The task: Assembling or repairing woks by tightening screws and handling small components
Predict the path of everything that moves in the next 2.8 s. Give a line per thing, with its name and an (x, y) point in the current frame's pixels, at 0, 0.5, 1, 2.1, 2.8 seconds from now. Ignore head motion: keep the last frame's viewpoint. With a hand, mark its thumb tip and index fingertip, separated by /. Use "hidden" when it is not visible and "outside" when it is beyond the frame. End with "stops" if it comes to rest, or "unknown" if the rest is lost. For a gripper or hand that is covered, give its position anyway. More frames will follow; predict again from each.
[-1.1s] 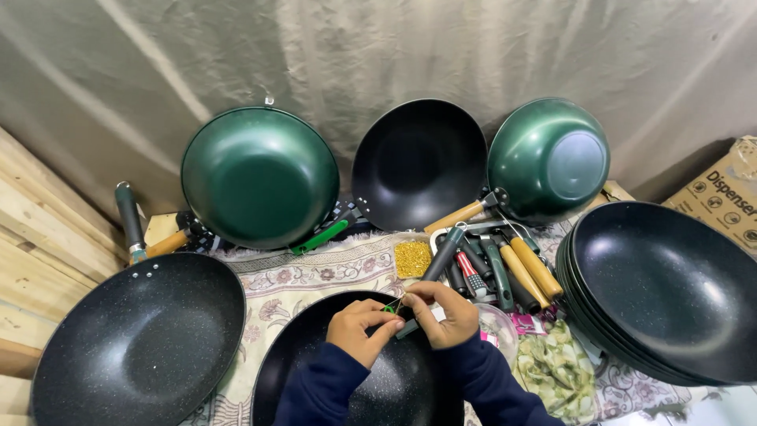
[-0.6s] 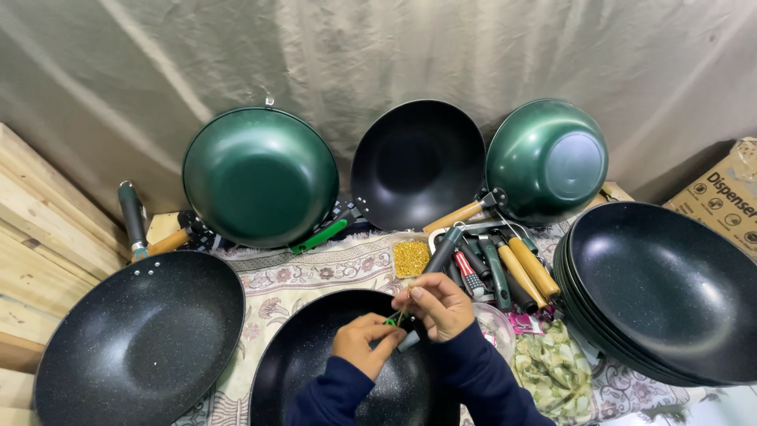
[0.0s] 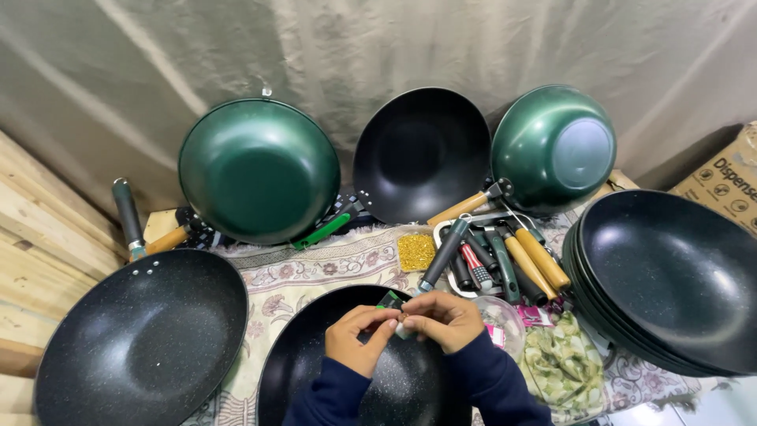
small green tag with gold string: (396, 312) (396, 329) (395, 326) (385, 322) (395, 331)
right hand: (405, 320)/(407, 309) (400, 319)/(397, 301) (396, 321)/(396, 312) (398, 321)/(396, 321) (400, 316)/(400, 315)

